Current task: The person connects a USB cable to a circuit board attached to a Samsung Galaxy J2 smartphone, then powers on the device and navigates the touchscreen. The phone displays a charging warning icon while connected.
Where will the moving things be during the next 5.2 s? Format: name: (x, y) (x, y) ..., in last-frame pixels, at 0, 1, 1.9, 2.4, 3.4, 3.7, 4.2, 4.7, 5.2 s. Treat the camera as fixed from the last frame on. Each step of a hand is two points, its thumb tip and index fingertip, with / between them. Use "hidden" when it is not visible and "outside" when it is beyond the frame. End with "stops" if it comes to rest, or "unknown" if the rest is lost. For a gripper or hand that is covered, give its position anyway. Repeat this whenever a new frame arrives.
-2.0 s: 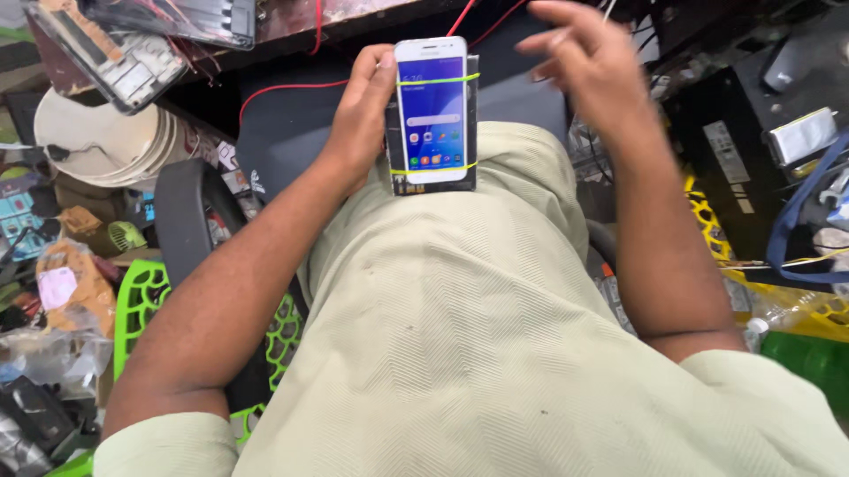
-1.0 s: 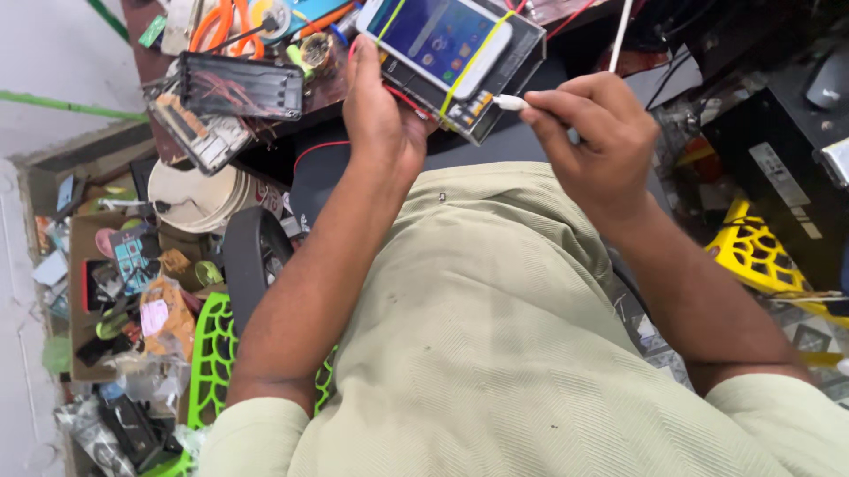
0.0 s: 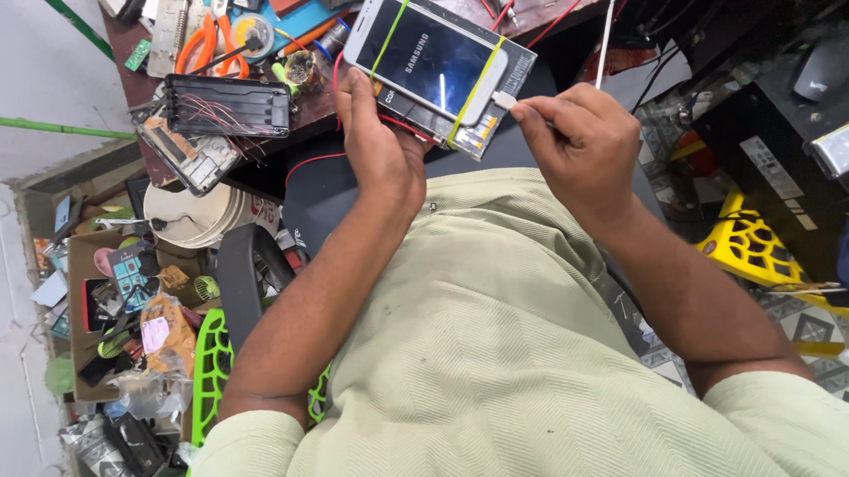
white Samsung phone banded to a battery board: (432, 65) (432, 62) (440, 67) (442, 63) (447, 68) (442, 69) (441, 67) (449, 72) (481, 91)
white USB cable: (604, 56) (604, 55) (604, 50) (597, 51) (594, 42) (600, 32) (603, 30) (591, 47) (592, 27)
left hand: (348, 73)/(369, 60) (350, 71)/(339, 26) (357, 72)/(349, 28) (359, 69)/(349, 24) (368, 72)/(365, 30) (364, 69)/(361, 28) (359, 65)/(357, 25) (374, 59)/(376, 16) (415, 74)/(423, 31)
right hand: (515, 108)/(526, 104) (511, 114)/(521, 112) (512, 118)/(525, 113) (517, 118)/(525, 117) (524, 114)/(533, 112) (517, 122)/(525, 114) (505, 126)/(514, 120) (530, 108)/(552, 84) (513, 124)/(524, 40)

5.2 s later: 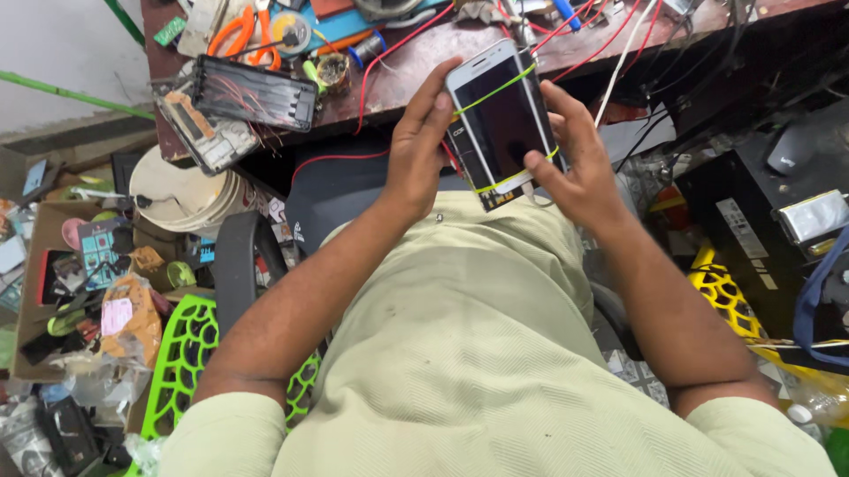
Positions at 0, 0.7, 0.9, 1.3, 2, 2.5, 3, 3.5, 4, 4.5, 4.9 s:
white Samsung phone banded to a battery board: (503, 122) (506, 133) (507, 132) (518, 133) stops
left hand: (446, 97)/(457, 60) (458, 103)/(473, 71) (461, 101)/(476, 68) (473, 106)/(485, 70) (485, 112)/(493, 69) (483, 112)/(493, 68) (485, 113)/(494, 68) (485, 112)/(494, 68) (486, 113)/(494, 70) (484, 112)/(492, 70) (478, 113)/(487, 70)
right hand: (527, 156)/(547, 83) (522, 164)/(545, 104) (524, 163)/(544, 102) (525, 163)/(556, 99) (531, 157)/(558, 98) (529, 159)/(557, 98) (531, 158)/(560, 99) (531, 158)/(558, 97) (530, 159)/(559, 100) (529, 160)/(556, 100) (526, 162)/(550, 97)

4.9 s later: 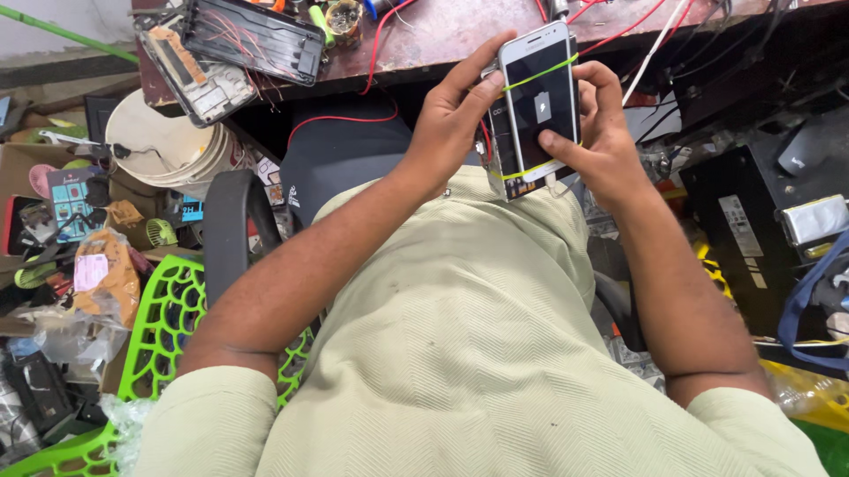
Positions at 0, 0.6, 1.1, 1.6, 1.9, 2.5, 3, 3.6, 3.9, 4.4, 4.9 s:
white Samsung phone banded to a battery board: (539, 106) (528, 116) (528, 119) (535, 115) stops
left hand: (497, 81)/(510, 35) (491, 88)/(505, 46) (493, 95)/(507, 52) (496, 88)/(513, 49) (499, 88)/(514, 47) (495, 87)/(510, 47) (499, 84)/(516, 44) stops
right hand: (540, 140)/(574, 71) (531, 143)/(569, 83) (524, 147)/(565, 92) (538, 145)/(575, 89) stops

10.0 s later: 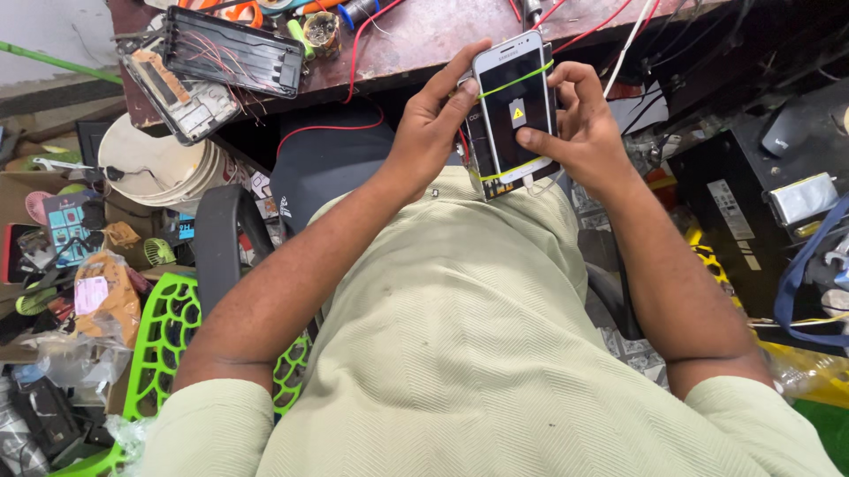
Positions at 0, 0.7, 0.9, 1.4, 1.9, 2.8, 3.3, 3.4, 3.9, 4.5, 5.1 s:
white Samsung phone banded to a battery board: (513, 113) (514, 113) (513, 113) (515, 114) (515, 113) (468, 54) (468, 53) (469, 54) (468, 54) (468, 54) (476, 59)
white USB cable: (621, 60) (621, 60) (621, 60) (621, 60) (621, 60) (588, 52) (586, 46) (587, 47) (588, 47) (588, 46) (598, 53)
left hand: (474, 89)/(485, 44) (474, 88)/(484, 44) (474, 88)/(484, 45) (475, 88)/(485, 45) (477, 87)/(487, 45) (400, 44)/(396, 1) (401, 43)/(396, 1) (401, 44)/(397, 1) (402, 42)/outside (400, 44)/(397, 4) (406, 50)/(406, 8)
right hand: (519, 138)/(551, 80) (519, 139)/(550, 82) (520, 140)/(551, 83) (520, 141)/(550, 81) (517, 138)/(552, 83) (515, 125)/(533, 102) (513, 126)/(531, 101) (513, 127)/(530, 101) (512, 127)/(530, 104) (512, 127)/(530, 104) (523, 115)/(535, 103)

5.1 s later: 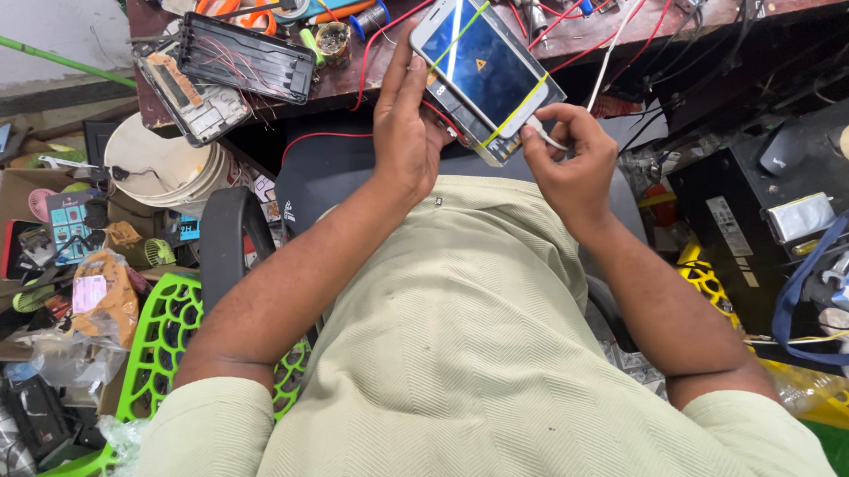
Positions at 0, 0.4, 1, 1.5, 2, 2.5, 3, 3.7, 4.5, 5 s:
white Samsung phone banded to a battery board: (483, 73) (484, 72) (492, 72) (519, 122) (518, 123) (508, 114) (507, 111) (508, 112) (499, 119) (507, 162)
white USB cable: (602, 72) (598, 71) (604, 74) (604, 64) (602, 69) (607, 94) (605, 90) (605, 86) (620, 63) (613, 78)
left hand: (415, 62)/(416, 22) (412, 65)/(414, 25) (419, 57)/(420, 15) (471, 88)/(485, 50) (470, 89)/(485, 50) (457, 77)/(473, 37) (461, 75)/(477, 37) (463, 77)/(480, 38) (454, 75)/(477, 39) (479, 108)/(507, 80)
right hand: (527, 129)/(539, 117) (532, 126)/(543, 111) (600, 112)/(594, 144) (562, 112)/(563, 76) (559, 113)/(558, 76) (515, 184)/(555, 68) (512, 181)/(546, 69) (512, 177)/(546, 71) (550, 126)/(565, 80) (554, 152)/(539, 106)

